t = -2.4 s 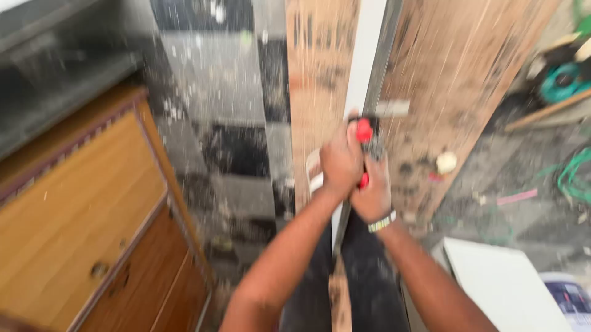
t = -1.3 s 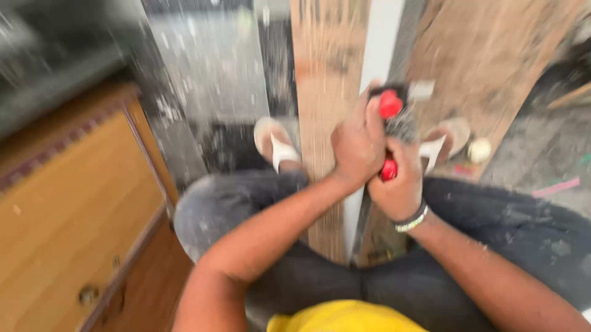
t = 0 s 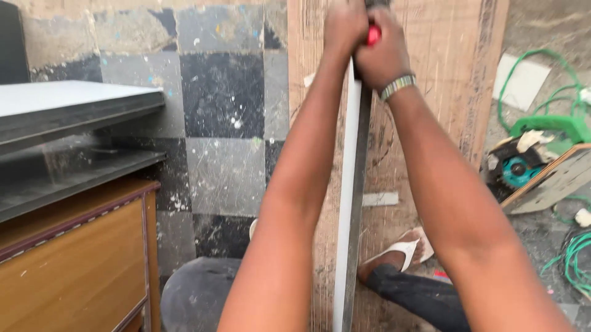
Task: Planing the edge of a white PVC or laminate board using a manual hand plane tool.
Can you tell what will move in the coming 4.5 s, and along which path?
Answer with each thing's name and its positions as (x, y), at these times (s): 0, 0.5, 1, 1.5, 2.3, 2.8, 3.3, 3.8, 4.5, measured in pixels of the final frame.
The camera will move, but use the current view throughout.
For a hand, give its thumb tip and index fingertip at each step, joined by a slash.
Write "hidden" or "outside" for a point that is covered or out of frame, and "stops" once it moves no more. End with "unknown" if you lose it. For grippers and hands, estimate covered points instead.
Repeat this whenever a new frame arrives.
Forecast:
hand plane with red handles: (375, 23) (364, 228) (379, 63) (375, 166) (391, 7) (373, 290) outside (376, 294) (395, 161)
left hand: (364, 7)/(358, 5) (350, 204)/(352, 196) (363, 52)/(363, 57) (367, 144)/(364, 139) outside (363, 271)/(357, 250) outside (370, 275)/(363, 253) (382, 141)/(371, 133)
right hand: (357, 34)/(362, 22) (351, 253)/(357, 226) (362, 87)/(373, 71) (370, 189)/(372, 163) (372, 15)/(380, 2) (370, 306)/(374, 281) (391, 4)/outside (380, 313)/(376, 288) (391, 192)/(397, 167)

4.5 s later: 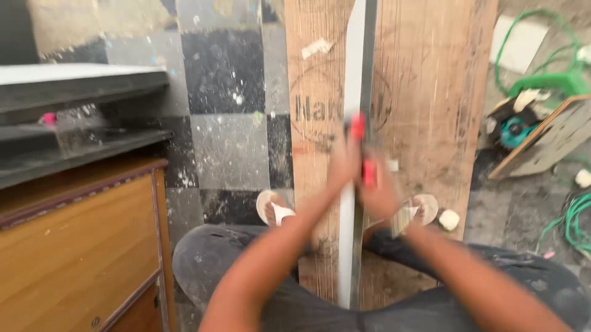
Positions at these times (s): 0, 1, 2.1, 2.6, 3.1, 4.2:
hand plane with red handles: (363, 148) (379, 102) (383, 102) (375, 173) outside outside
left hand: (353, 130)/(345, 124) (371, 75)/(363, 71) (372, 86)/(370, 85) (361, 163)/(355, 149) unknown
right hand: (357, 175)/(362, 153) (368, 130)/(378, 104) (373, 134)/(381, 106) (372, 205)/(372, 183) (383, 4)/outside outside

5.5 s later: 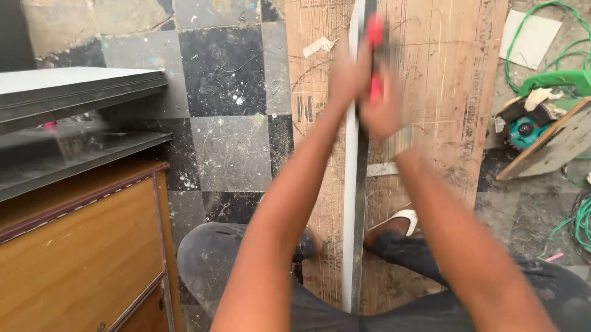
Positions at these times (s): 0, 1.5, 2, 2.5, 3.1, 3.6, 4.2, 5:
hand plane with red handles: (377, 55) (371, 255) (367, 244) (364, 233) (370, 88) (377, 88) (360, 106) (375, 170)
left hand: (364, 71)/(342, 59) (358, 243)/(349, 222) unknown
right hand: (358, 92)/(375, 67) (364, 284)/(367, 267) (359, 50)/(375, 30) (362, 261)/(363, 241) (361, 124)/(366, 97) (369, 120)/(378, 93) (358, 142)/(359, 112) (383, 188)/(374, 168)

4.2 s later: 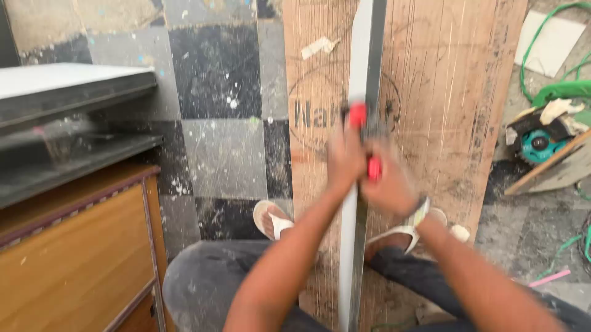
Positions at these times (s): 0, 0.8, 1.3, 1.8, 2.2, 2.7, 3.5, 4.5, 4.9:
hand plane with red handles: (366, 138) (379, 198) (389, 214) (374, 224) (372, 220) (373, 236) (376, 237) (391, 215) (439, 191)
left hand: (352, 122)/(360, 116) (352, 191)/(363, 183) (378, 246)/(382, 199) (400, 269)/(395, 201) (395, 225)/(399, 196) (387, 233)/(376, 181) (411, 259)/(368, 183) (375, 212)/(377, 180) (372, 212)/(358, 193)
right hand: (363, 173)/(364, 145) (386, 212)/(377, 193) (398, 253)/(397, 207) (370, 256)/(379, 227) (391, 243)/(402, 209) (386, 248)/(390, 207) (389, 212)/(391, 192) (403, 251)/(387, 196) (465, 211)/(424, 183)

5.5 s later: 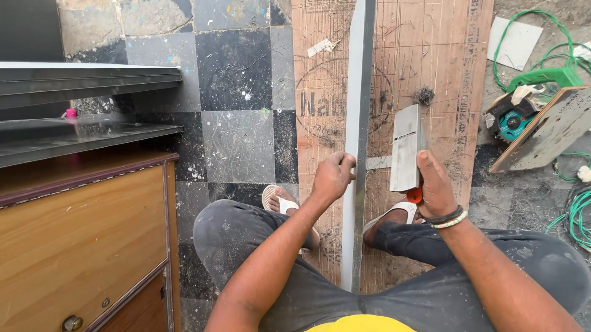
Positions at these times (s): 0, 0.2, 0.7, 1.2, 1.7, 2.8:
hand plane with red handles: (407, 152) (385, 172) (361, 207) (362, 193) (365, 82) (354, 234)
left hand: (352, 156)/(353, 164) (340, 152)/(348, 155) (349, 195)/(355, 195) (351, 181)/(358, 174) (359, 71)/(357, 73) (344, 215)/(345, 204)
right hand: (423, 155)/(408, 154) (379, 190)/(384, 175) (365, 228)/(361, 214) (367, 212)/(363, 198) (369, 107)/(364, 89) (355, 255)/(353, 235)

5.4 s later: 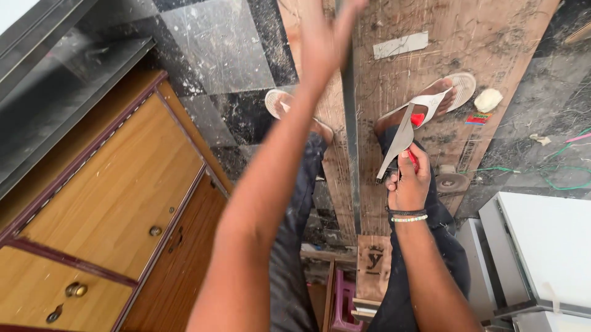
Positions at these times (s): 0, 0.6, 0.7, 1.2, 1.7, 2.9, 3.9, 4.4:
hand plane with red handles: (403, 140) (402, 153) (402, 173) (359, 221) (357, 226) (360, 110) (351, 190) (348, 222)
right hand: (405, 153)/(406, 145) (416, 167)/(410, 157) (414, 184)/(410, 173) (355, 235)/(360, 227) (356, 232)/(360, 221) unknown

